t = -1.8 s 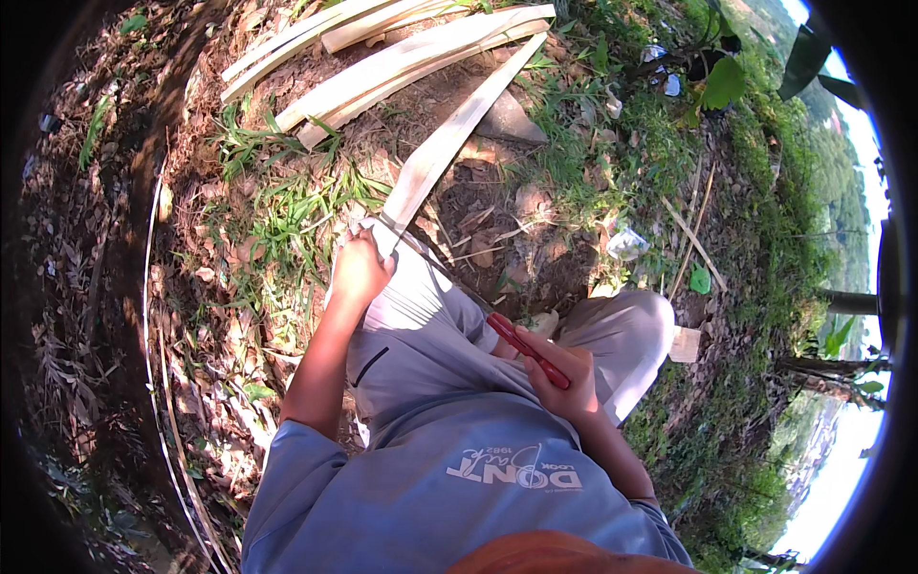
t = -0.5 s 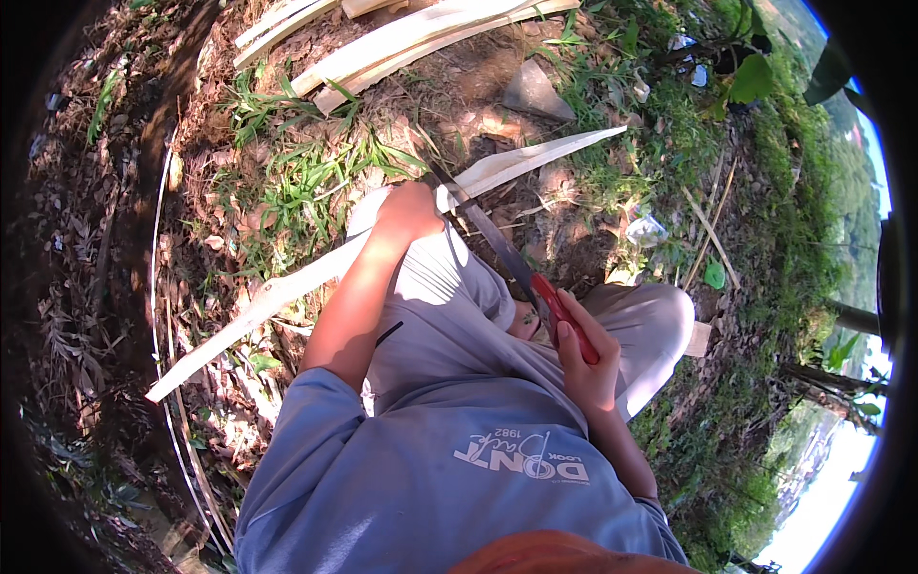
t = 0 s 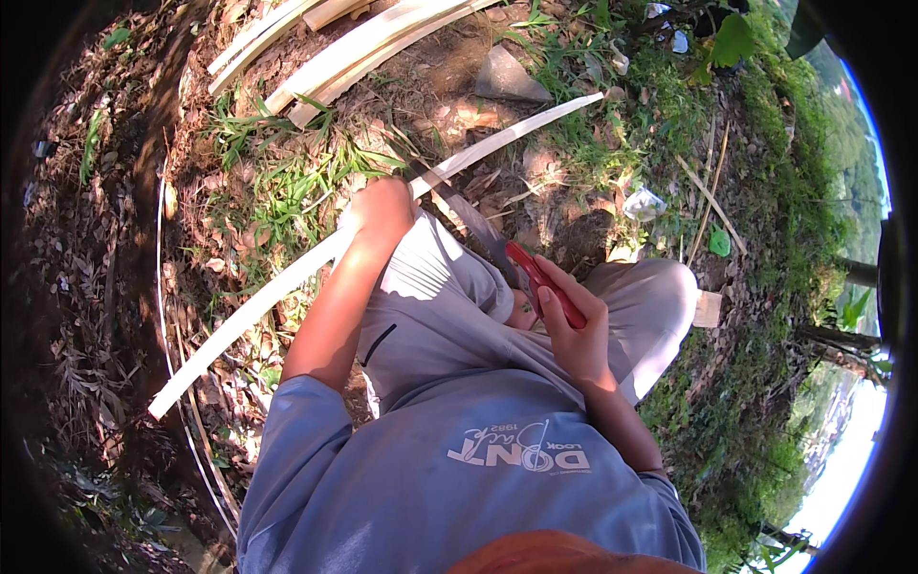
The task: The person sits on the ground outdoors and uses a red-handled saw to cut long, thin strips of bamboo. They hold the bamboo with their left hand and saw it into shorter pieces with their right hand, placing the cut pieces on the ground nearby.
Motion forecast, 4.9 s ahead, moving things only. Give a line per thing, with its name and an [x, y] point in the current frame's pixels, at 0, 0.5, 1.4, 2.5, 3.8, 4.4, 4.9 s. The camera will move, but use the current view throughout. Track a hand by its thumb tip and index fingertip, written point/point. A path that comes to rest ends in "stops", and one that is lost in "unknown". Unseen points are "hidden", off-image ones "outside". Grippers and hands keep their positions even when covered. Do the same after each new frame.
red-handled hand saw: [491, 240] [465, 212] [442, 180] [506, 267] [504, 271] [505, 279] [457, 212]
long pale bamboo strip: [380, 210] [375, 212] [383, 207] [382, 193] stops
right hand: [541, 292]/[540, 260] [512, 254]/[509, 228] [491, 227]/[489, 206] [550, 317]/[549, 288] [543, 325]/[546, 292] [546, 332]/[546, 300] [494, 265]/[495, 239]

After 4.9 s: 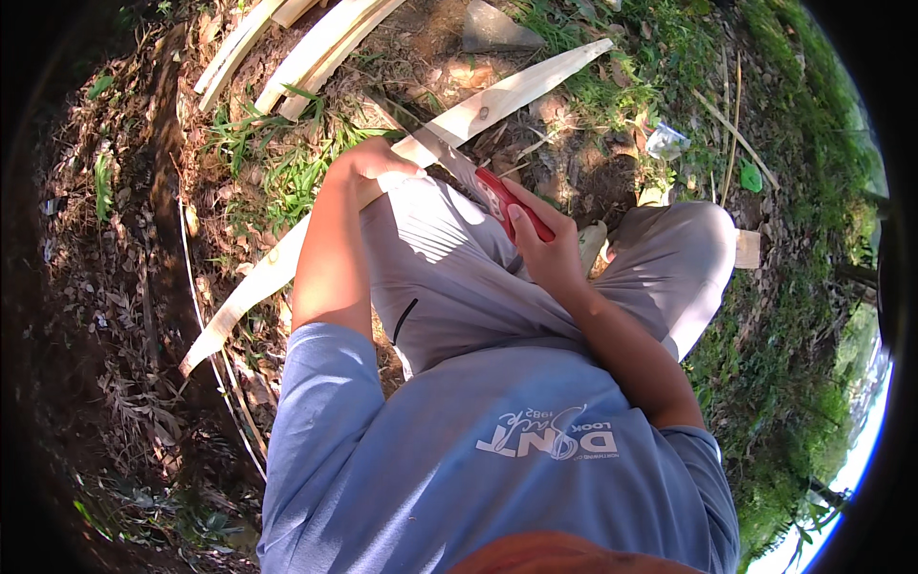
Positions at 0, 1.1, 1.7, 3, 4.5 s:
red-handled hand saw: [462, 169] [602, 213] [726, 206] [673, 118] [577, 76]
long pale bamboo strip: [384, 166] [398, 155] [407, 161] [327, 122] [341, 160]
left hand: [417, 176]/[402, 174] [416, 173]/[399, 167] [427, 175]/[396, 162] [343, 135]/[322, 133] [347, 180]/[332, 174]
right hand: [510, 219]/[507, 191] [675, 314]/[671, 278] [757, 276]/[758, 252] [742, 230]/[745, 189] [668, 186]/[669, 142]

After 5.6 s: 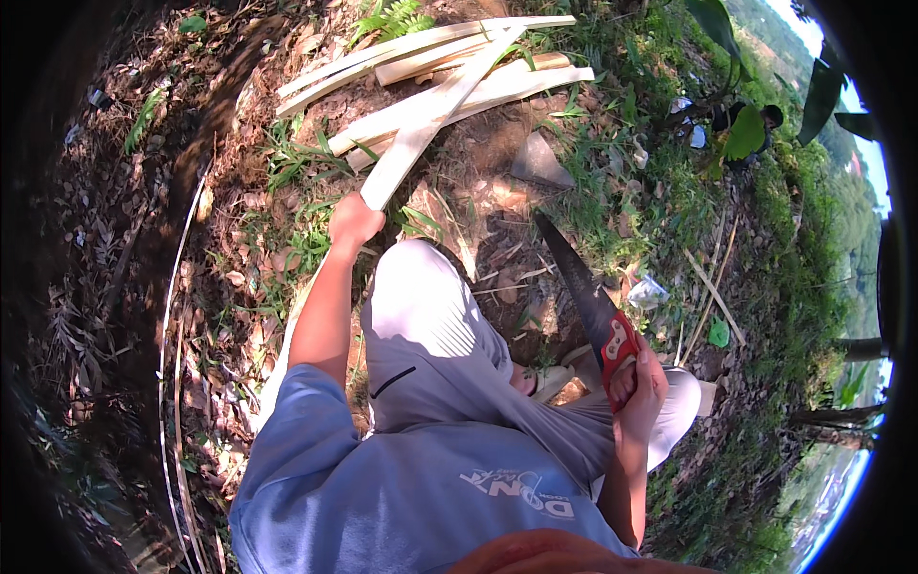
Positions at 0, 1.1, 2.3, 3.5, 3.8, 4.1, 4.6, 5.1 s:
red-handled hand saw: [594, 306] [501, 290] [501, 290] [501, 290] [501, 290] [499, 284] [506, 293] [508, 293]
long pale bamboo strip: [373, 198] [353, 223] [370, 252] [373, 219] [377, 225] [381, 221] [387, 199] [393, 194]
gray angular stone: [539, 162] [539, 162] [540, 162] [400, 197] stops
left hand: [372, 219]/[365, 208] [341, 303]/[327, 284] [363, 316]/[339, 286] [368, 266]/[347, 240] [366, 279]/[349, 248] [366, 278]/[350, 249] [353, 260]/[345, 226] [358, 248]/[346, 218]
right hand: [640, 352]/[629, 332] [437, 132]/[427, 109] [551, 187]/[566, 167] [448, 242]/[456, 212] [532, 306]/[546, 288] [513, 339]/[531, 314] [530, 341]/[560, 325] [530, 356]/[558, 335]

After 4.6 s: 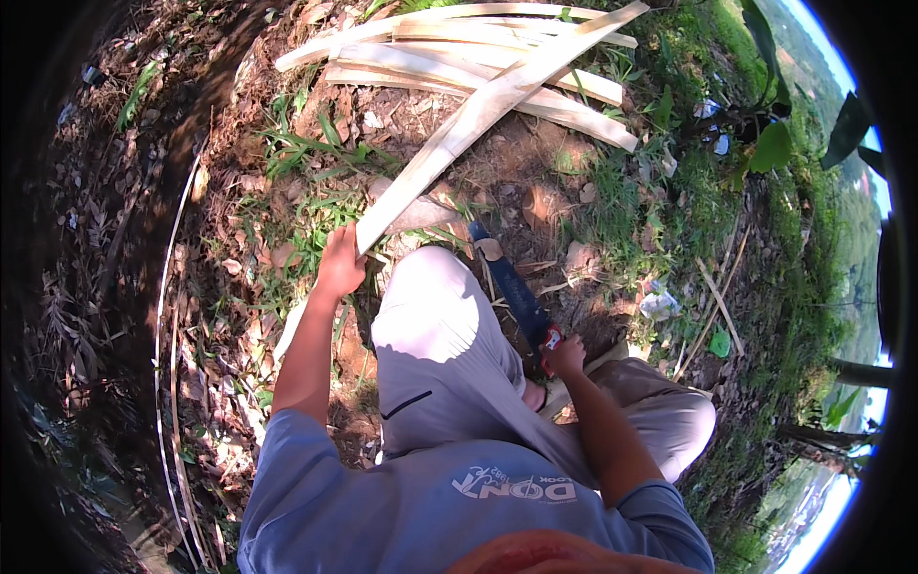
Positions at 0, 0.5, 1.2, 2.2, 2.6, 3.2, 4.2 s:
red-handled hand saw: [519, 298] [521, 299] [588, 285] [459, 173] [435, 134] [449, 132] [462, 146]
long pale bamboo strip: [399, 195] [406, 191] [430, 172] [426, 179] [423, 178] [431, 175] [434, 172]
left hand: [359, 261]/[351, 224] [365, 251]/[352, 216] [431, 195]/[416, 176] [432, 196]/[417, 178] [433, 197]/[421, 179] [451, 187]/[427, 167] [455, 187]/[429, 157]
right hand: [540, 350]/[571, 334] [539, 365]/[568, 345] [671, 380]/[656, 398] [481, 224]/[494, 235] [449, 180]/[461, 192] [470, 165]/[482, 133] [502, 195]/[499, 170]

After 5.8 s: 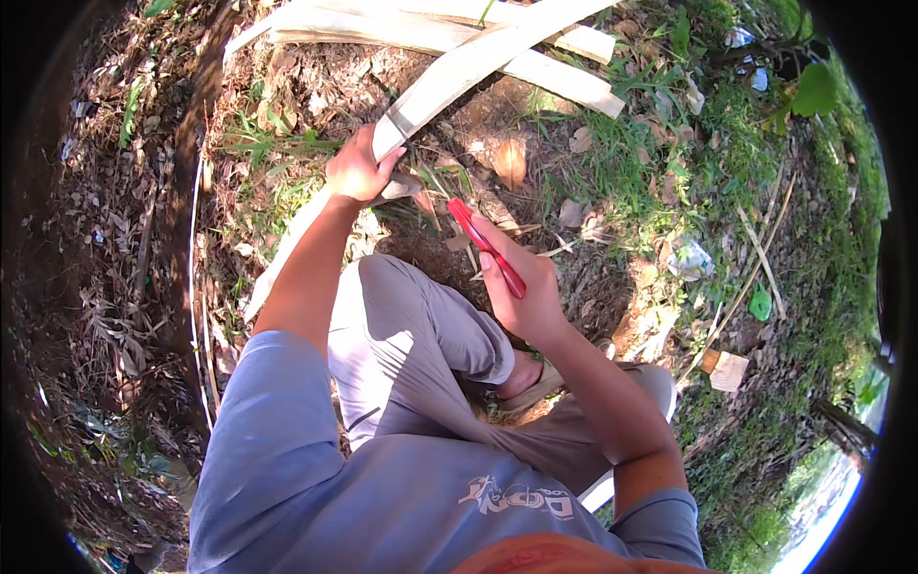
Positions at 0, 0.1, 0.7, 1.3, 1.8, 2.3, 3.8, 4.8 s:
red-handled hand saw: [445, 195] [443, 178] [456, 213] [466, 220] [398, 132] [450, 203] [471, 218] [394, 115]
long pale bamboo strip: [390, 132] [391, 130] [399, 138] [398, 142] [400, 137] [398, 139] [388, 151] [390, 149]
left hand: [400, 153]/[374, 129] [403, 150]/[375, 130] [408, 156]/[393, 138] stops
right hand: [483, 260]/[480, 216] [486, 241]/[483, 207] [500, 298]/[504, 256] [503, 304]/[510, 267] [439, 191]/[441, 157] [495, 289]/[496, 253] [513, 302]/[523, 263] [438, 165]/[435, 134]

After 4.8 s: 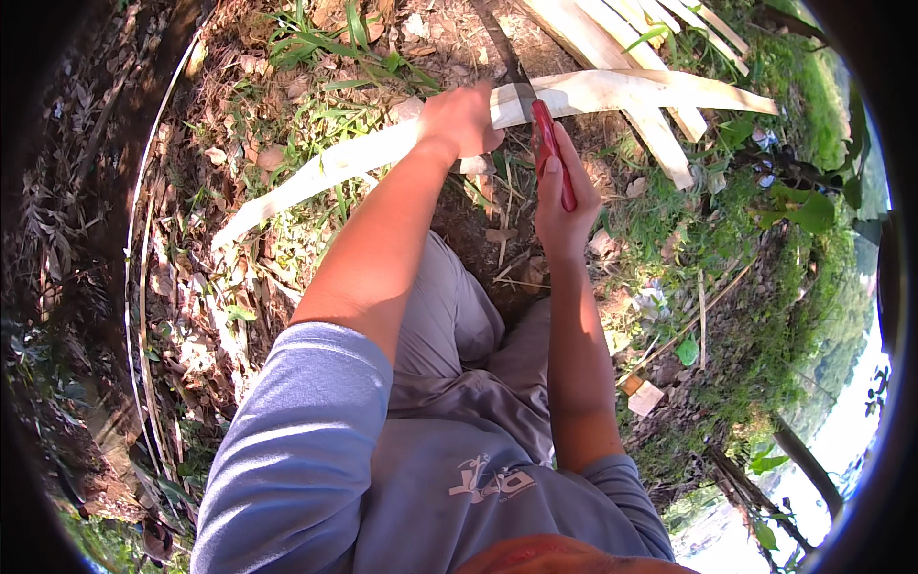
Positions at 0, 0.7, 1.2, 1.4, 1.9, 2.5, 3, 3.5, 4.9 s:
red-handled hand saw: [528, 95] [531, 99] [567, 244] [541, 152] [548, 190] [545, 165] [547, 180] [519, 105] [524, 117]
left hand: [492, 132]/[478, 101] [495, 130]/[476, 101] [490, 130]/[475, 101] [493, 132]/[478, 102] [494, 130]/[466, 99] [490, 117]/[465, 83] [494, 127]/[470, 88] [501, 139]/[476, 92] [493, 129]/[475, 98]
right hand: [552, 168]/[560, 136] [550, 176]/[560, 144] [591, 356]/[600, 324] [566, 236]/[575, 206] [566, 262]/[579, 229] [584, 252]/[589, 213] [568, 272]/[578, 233] [547, 185]/[551, 144] [555, 193]/[560, 157]

